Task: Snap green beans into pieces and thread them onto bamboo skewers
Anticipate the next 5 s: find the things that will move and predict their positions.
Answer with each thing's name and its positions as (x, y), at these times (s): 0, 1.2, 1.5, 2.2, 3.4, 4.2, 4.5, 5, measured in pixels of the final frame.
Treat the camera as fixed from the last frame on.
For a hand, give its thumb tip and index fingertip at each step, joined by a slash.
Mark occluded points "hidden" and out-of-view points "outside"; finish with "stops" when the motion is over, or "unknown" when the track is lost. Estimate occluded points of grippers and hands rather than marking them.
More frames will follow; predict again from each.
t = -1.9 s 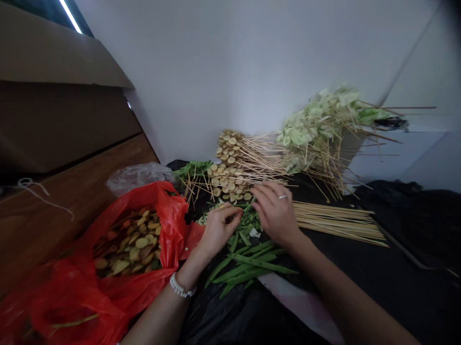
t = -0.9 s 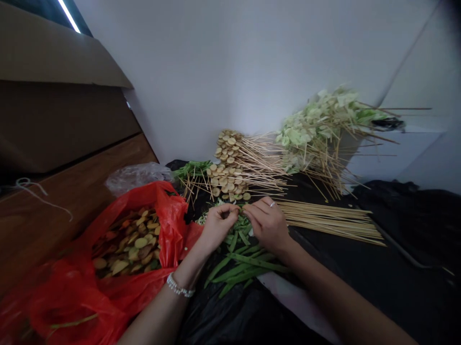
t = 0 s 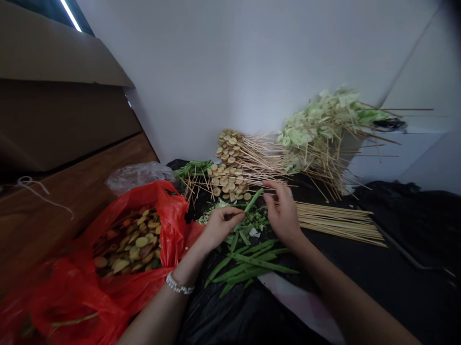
green bean: (253, 201) (241, 204) (242, 206) hidden hidden hidden hidden hidden
green bean: (265, 265) (265, 265) (265, 265) (261, 267) (241, 211) (277, 206) (269, 208) (251, 209)
handful of green bean pieces: hidden hidden hidden (219, 204) (227, 211) (231, 218) (243, 226) (234, 217)
left hand: (246, 216)/(247, 219) (232, 201)/(234, 204) (239, 206)/(241, 206) (234, 203)/(231, 202) (240, 216)/(241, 217) (250, 222)/(247, 227) (258, 232)/(259, 229) (243, 218)/(245, 219)
right hand: (264, 196)/(260, 188) (248, 209)/(240, 204) (244, 215)/(241, 193) (242, 264)/(247, 258) (247, 215)/(244, 218) (286, 180)/(285, 181) (283, 181)/(282, 184) (249, 214)/(242, 212)

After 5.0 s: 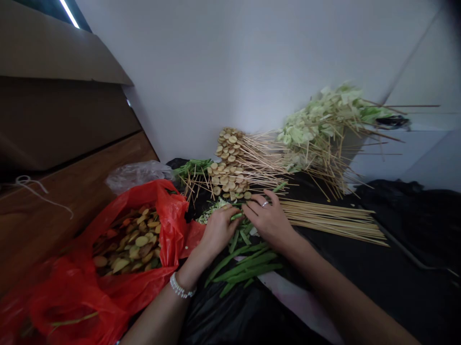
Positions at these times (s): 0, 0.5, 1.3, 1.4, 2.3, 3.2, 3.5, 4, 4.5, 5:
green bean: (252, 208) (245, 211) (276, 202) (268, 206) (254, 193) (245, 204) (240, 207) hidden hidden hidden
curved green bean: (222, 264) (222, 264) (222, 264) (222, 264) (222, 264) (222, 264) (222, 264) (223, 263) (231, 227) (247, 198)
handful of green bean pieces: (235, 217) (232, 211) (238, 224) (235, 219) (215, 209) (217, 210) (229, 210) (218, 217) (215, 214) (218, 204)
left hand: (243, 217)/(246, 219) (246, 212)/(244, 218) (258, 231)/(257, 230) (255, 224)/(254, 224) (222, 197)/(220, 204) (226, 196)/(222, 205) (244, 208)/(243, 206) (218, 199)/(216, 205) (224, 199)/(225, 201) (232, 199)/(236, 208)
right hand: (250, 213)/(242, 211) (250, 212)/(245, 215) (276, 183)/(273, 184) (275, 183)/(274, 184) (267, 191)/(270, 192) (251, 202)/(255, 206) (248, 204)/(248, 208) (238, 254)/(238, 255) (245, 222)/(246, 222) (260, 196)/(262, 194)

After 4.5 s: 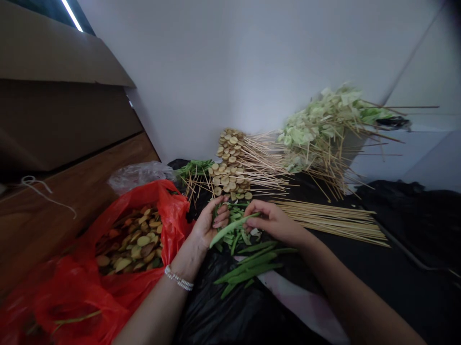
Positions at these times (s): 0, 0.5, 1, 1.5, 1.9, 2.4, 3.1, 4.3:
curved green bean: (231, 226) (247, 198) (245, 208) (245, 216) (242, 210) (243, 208) (259, 198) (244, 213)
handful of green bean pieces: (215, 214) (218, 205) (231, 211) (232, 215) (225, 207) (224, 206) (232, 215) (229, 212)
left hand: (224, 199)/(226, 201) (233, 199)/(236, 208) (245, 209)/(242, 221) (245, 214)/(238, 225) (239, 204)/(237, 217) (239, 202)/(239, 213) (252, 218)/(249, 222) (247, 213)/(241, 218)
right hand: (245, 222)/(246, 221) (261, 197)/(262, 194) (248, 213)/(248, 214) (245, 219)/(249, 224) (245, 214)/(241, 217) (244, 216)/(243, 220) (260, 193)/(262, 197) (247, 216)/(244, 220)

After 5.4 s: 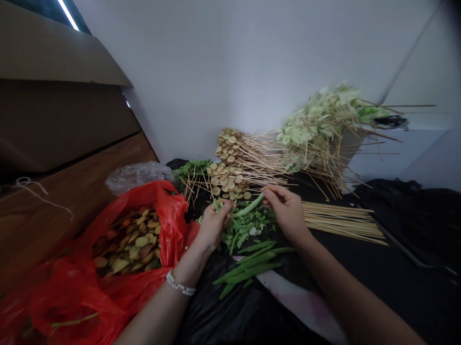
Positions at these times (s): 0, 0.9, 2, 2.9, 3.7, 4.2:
curved green bean: (249, 207) (243, 215) (240, 214) (245, 204) hidden hidden
green bean: (256, 246) (256, 246) (256, 246) (256, 246) (251, 248) (244, 217)
handful of green bean pieces: (218, 206) (233, 218) (233, 219) (217, 208) (220, 220) (221, 208)
left hand: (234, 201)/(234, 207) (247, 220)/(246, 225) (246, 220)/(245, 226) (226, 197)/(227, 204) (227, 202)/(227, 203) (238, 205)/(236, 212)
right hand: (264, 190)/(262, 190) (250, 211)/(240, 203) (249, 219)/(243, 218) (248, 210)/(240, 204) (252, 248)/(249, 253) (250, 222)/(246, 225)

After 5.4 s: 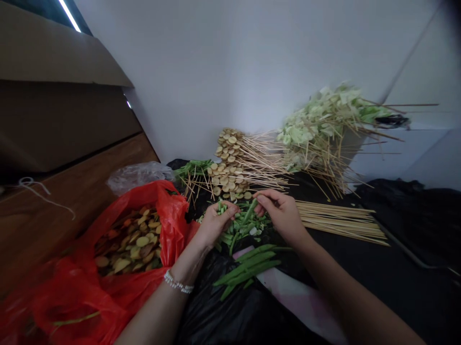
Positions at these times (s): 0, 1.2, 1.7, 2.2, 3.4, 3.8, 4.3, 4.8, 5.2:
green bean: (249, 213) (240, 213) (242, 212) (258, 205) (244, 210) (241, 215) (245, 211) (243, 206) hidden
handful of green bean pieces: (222, 208) (234, 219) (228, 215) (223, 209) (229, 215) (230, 218) (229, 212) (221, 207) (222, 219)
left hand: (239, 206)/(237, 212) (244, 221)/(243, 224) (245, 215)/(241, 223) (238, 207)/(237, 214) (246, 217)/(244, 221) (245, 220)/(245, 224) (245, 210)/(242, 215) (237, 205)/(239, 204) (228, 202)/(228, 208)
right hand: (257, 197)/(253, 197) (247, 216)/(242, 214) (246, 216)/(244, 222) (260, 194)/(257, 192) (250, 210)/(241, 205) (251, 221)/(246, 222) (250, 211)/(245, 218) (247, 207)/(241, 194) (248, 232)/(249, 237)

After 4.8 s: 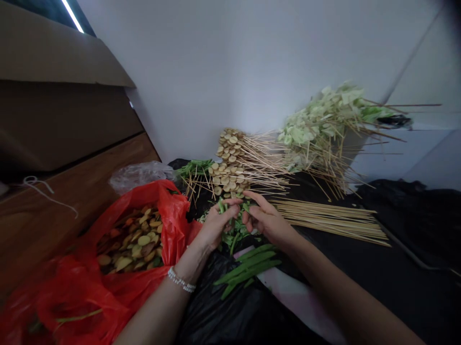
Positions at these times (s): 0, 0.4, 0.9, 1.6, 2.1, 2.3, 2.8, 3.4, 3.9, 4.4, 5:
green bean: (256, 251) (256, 251) (251, 255) (250, 215) (244, 211) (244, 214) (242, 213) (261, 198) (257, 203) (243, 209) (253, 208)
handful of green bean pieces: (223, 207) (223, 219) (219, 219) hidden hidden hidden hidden hidden hidden hidden hidden
left hand: (238, 205)/(240, 204) (229, 201)/(230, 208) (223, 201)/(226, 200) (243, 212)/(244, 214) (243, 215)/(243, 218) (245, 217)/(241, 221) (242, 210)/(242, 221) (220, 195)/(221, 205) (244, 211)/(245, 212) (242, 212)/(246, 215) (232, 201)/(232, 207)
right hand: (248, 207)/(242, 194) (249, 232)/(250, 237) (259, 257)/(256, 256) (255, 217)/(254, 216) (249, 215)/(249, 216) (247, 218)/(250, 221) (244, 214)/(242, 221) (273, 184)/(271, 188) (267, 188)/(265, 192) (248, 213)/(245, 214) (258, 194)/(257, 196)

